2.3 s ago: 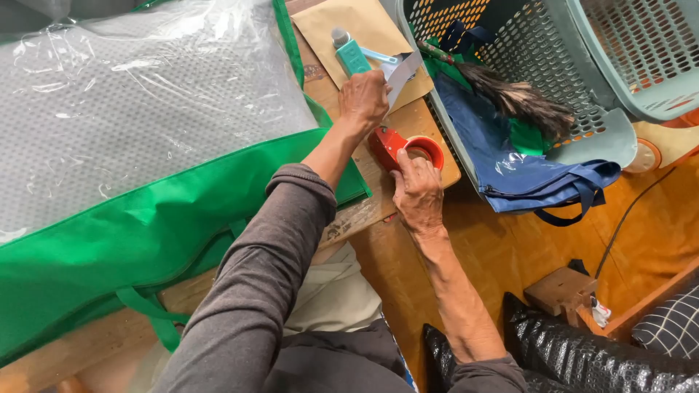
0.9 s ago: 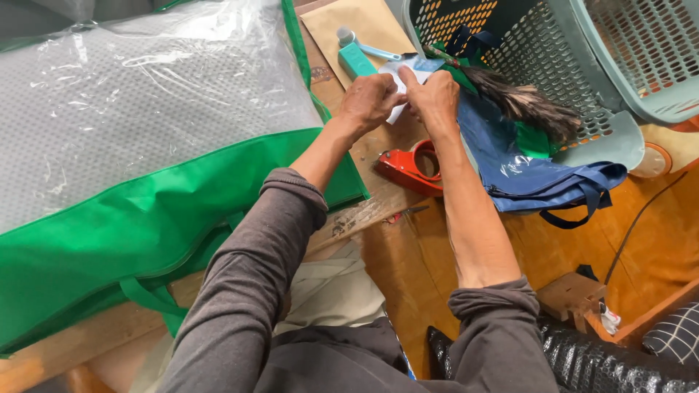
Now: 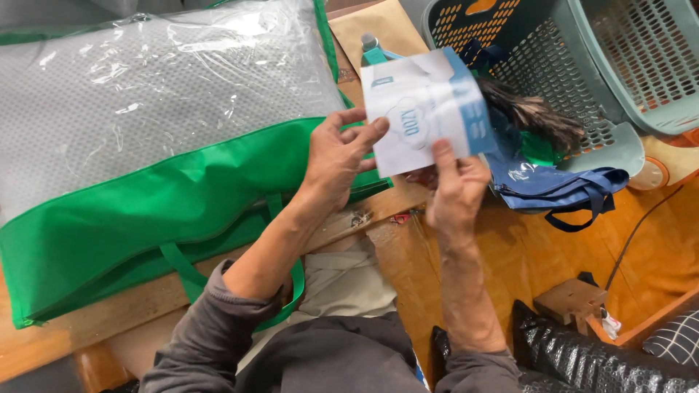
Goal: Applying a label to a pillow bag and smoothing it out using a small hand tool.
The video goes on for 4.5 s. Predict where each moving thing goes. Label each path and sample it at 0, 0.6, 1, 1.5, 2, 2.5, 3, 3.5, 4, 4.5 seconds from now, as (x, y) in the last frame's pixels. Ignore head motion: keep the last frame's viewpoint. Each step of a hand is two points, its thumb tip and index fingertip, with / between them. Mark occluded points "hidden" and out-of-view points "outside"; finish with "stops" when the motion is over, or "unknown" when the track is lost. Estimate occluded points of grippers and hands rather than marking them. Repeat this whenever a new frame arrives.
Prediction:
white and blue QOZY label card: (428, 111) (287, 175) (208, 128) (189, 112) (171, 76) (169, 115) (184, 107) (164, 73) (164, 66) (72, 92)
teal rectangular smoothing tool: (375, 57) (375, 57) (375, 57) (365, 68) (109, 121) outside (269, 20) (134, 127) (167, 132) (320, 44)
left hand: (392, 121)/(370, 113) (252, 187)/(245, 170) (133, 142)/(121, 125) (108, 134)/(109, 132) (110, 142)/(113, 145) (117, 146)/(120, 149) (115, 140)/(115, 142) (110, 145)/(121, 136) (120, 137)/(124, 136) (43, 142)/(13, 145)
right hand: (445, 145)/(433, 151) (338, 163)/(342, 163) (336, 108)/(342, 115) (369, 81)/(378, 75) (154, 131)/(116, 122) (187, 29)/outside (281, 48)/(279, 23) (161, 148)/(140, 125) (192, 155)/(168, 135) (318, 55)/(328, 38)

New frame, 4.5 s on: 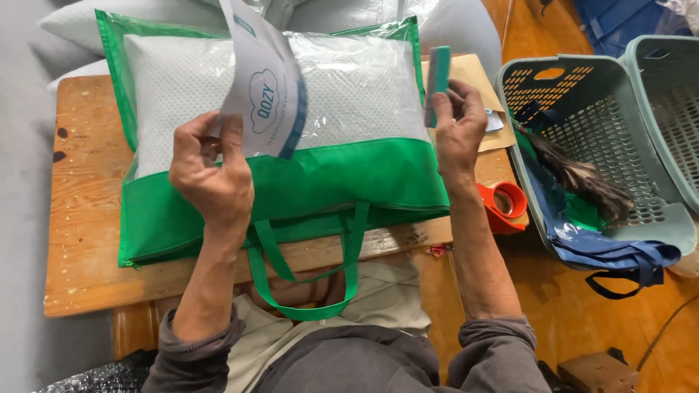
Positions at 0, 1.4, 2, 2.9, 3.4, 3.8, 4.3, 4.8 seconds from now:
white and blue QOZY label card: (265, 85) (316, 122) (352, 145) (375, 199) (391, 255) (403, 262) (456, 258) (364, 243)
teal rectangular smoothing tool: (438, 84) (357, 84) (458, 100) (461, 126) stops
green and clear bag with pillow: (278, 144) (278, 144) (278, 144) (278, 144) (278, 144) (278, 144) (290, 139) (304, 133)
left hand: (233, 118)/(214, 115) (314, 176)/(318, 170) (310, 188)/(319, 187) (308, 213)/(308, 204) (329, 241)/(314, 214) (342, 248)/(334, 223) (375, 243)/(368, 227) (408, 274)/(393, 211)
right hand: (435, 93)/(447, 80) (362, 109)/(366, 89) (461, 116)/(471, 103) (388, 222)/(385, 215) (401, 277)/(401, 269) (409, 282)/(411, 273) (451, 284)/(452, 274) (380, 278)/(397, 296)

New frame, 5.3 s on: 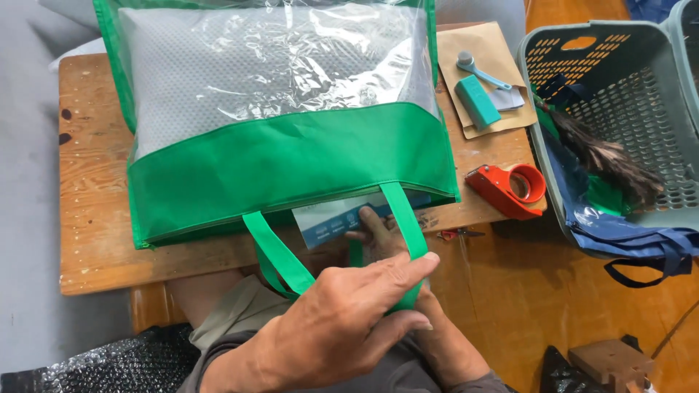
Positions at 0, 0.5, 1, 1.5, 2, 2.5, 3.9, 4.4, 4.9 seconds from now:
white and blue QOZY label card: (344, 216) (316, 88) (305, 78) (293, 75) (294, 73) (298, 75) (292, 81) stops
green and clear bag with pillow: (282, 115) (256, 119) (242, 124) (241, 127) (262, 120) (275, 119) (288, 122) stops
left hand: (421, 321)/(428, 261) (424, 328)/(432, 279) (418, 329)/(430, 288) (412, 322)/(431, 298) (346, 337)/(364, 258) (308, 95)/(302, 44) (143, 230)/(151, 232) (143, 232)/(149, 244) (141, 222)/(151, 232)
right hand: (362, 207)/(382, 211) (337, 189)/(347, 184) (356, 198)/(357, 193) (350, 200)/(344, 195) (383, 231)/(379, 233) (313, 95)/(320, 49) (173, 252)/(175, 246) (140, 253)/(157, 250) (173, 241)/(186, 239)

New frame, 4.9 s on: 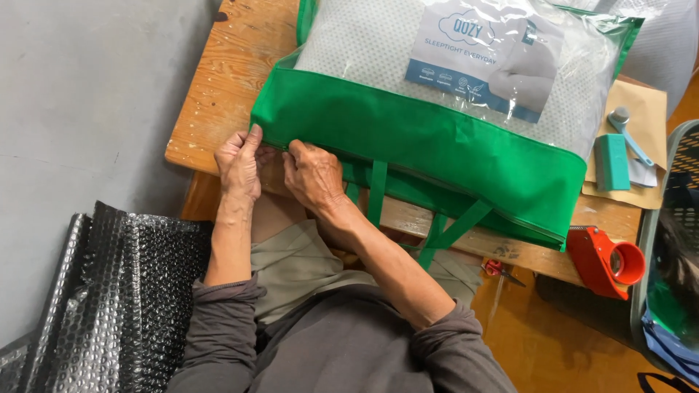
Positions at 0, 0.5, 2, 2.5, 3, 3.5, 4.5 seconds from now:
green and clear bag with pillow: (446, 98) (445, 98) (442, 93) (445, 92) (444, 86) (450, 90) (454, 86)
left hand: (258, 126)/(261, 139) (251, 121)/(254, 135) (347, 156)/(343, 154) (360, 145)/(354, 145) (346, 147)/(320, 151) (444, 164)/(419, 175) (423, 166)/(421, 166)
right hand: (285, 157)/(295, 161) (341, 171)/(347, 178) (372, 162)/(374, 163) (400, 178)/(407, 186) (474, 203)/(475, 210) (443, 196)/(448, 193) (451, 206)/(457, 210)

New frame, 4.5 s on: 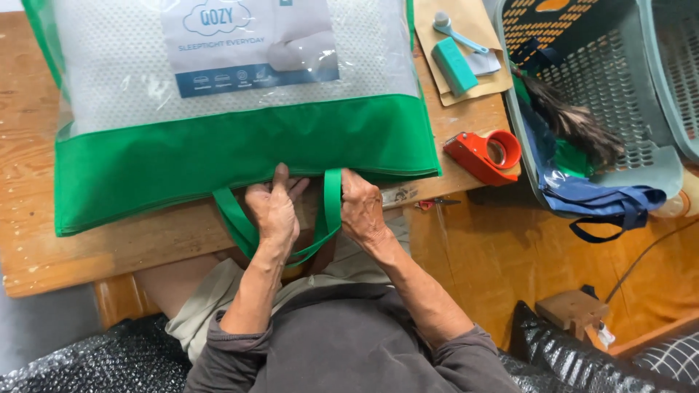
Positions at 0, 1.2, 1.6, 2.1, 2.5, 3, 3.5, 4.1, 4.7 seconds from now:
white and blue QOZY label card: (251, 42) (251, 42) (251, 42) (257, 45) (238, 82) (230, 86) stops
teal rectangular smoothing tool: (454, 66) (454, 66) (454, 66) (454, 66) (454, 66) (452, 60) outside outside (431, 66)
green and clear bag with pillow: (240, 85) (247, 82) (249, 76) (249, 72) (227, 104) (219, 113) (221, 123) (214, 120) (216, 125)
left hand: (284, 165)/(284, 164) (273, 178)/(272, 178) (283, 191)/(287, 207) (107, 110)/(84, 103) (84, 163)/(80, 172) (223, 99)/(152, 6) (307, 140)/(250, 64) (306, 149)/(250, 77) (294, 135)/(246, 54)
right hand: (327, 189)/(336, 189) (462, 170)/(464, 168) (392, 119)/(412, 102) (381, 39)/(405, 17) (367, 67)/(391, 44) (460, 75)/(470, 67) outside outside (434, 83)/(445, 70)

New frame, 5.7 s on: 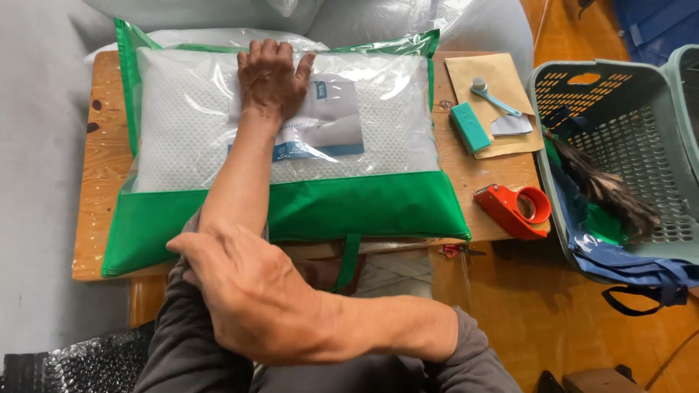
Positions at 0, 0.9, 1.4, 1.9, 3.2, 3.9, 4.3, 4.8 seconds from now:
teal rectangular smoothing tool: (470, 128) (470, 128) (470, 128) (470, 128) (259, 47) (440, 6) (466, 32) (307, 63)
left hand: (313, 54)/(286, 58) (307, 51)/(284, 51) (308, 52)/(286, 53) (306, 50)/(288, 52) (309, 179)/(259, 116) (311, 180)/(261, 115) stops
right hand: (204, 267)/(175, 244) (183, 340)/(238, 301) unknown

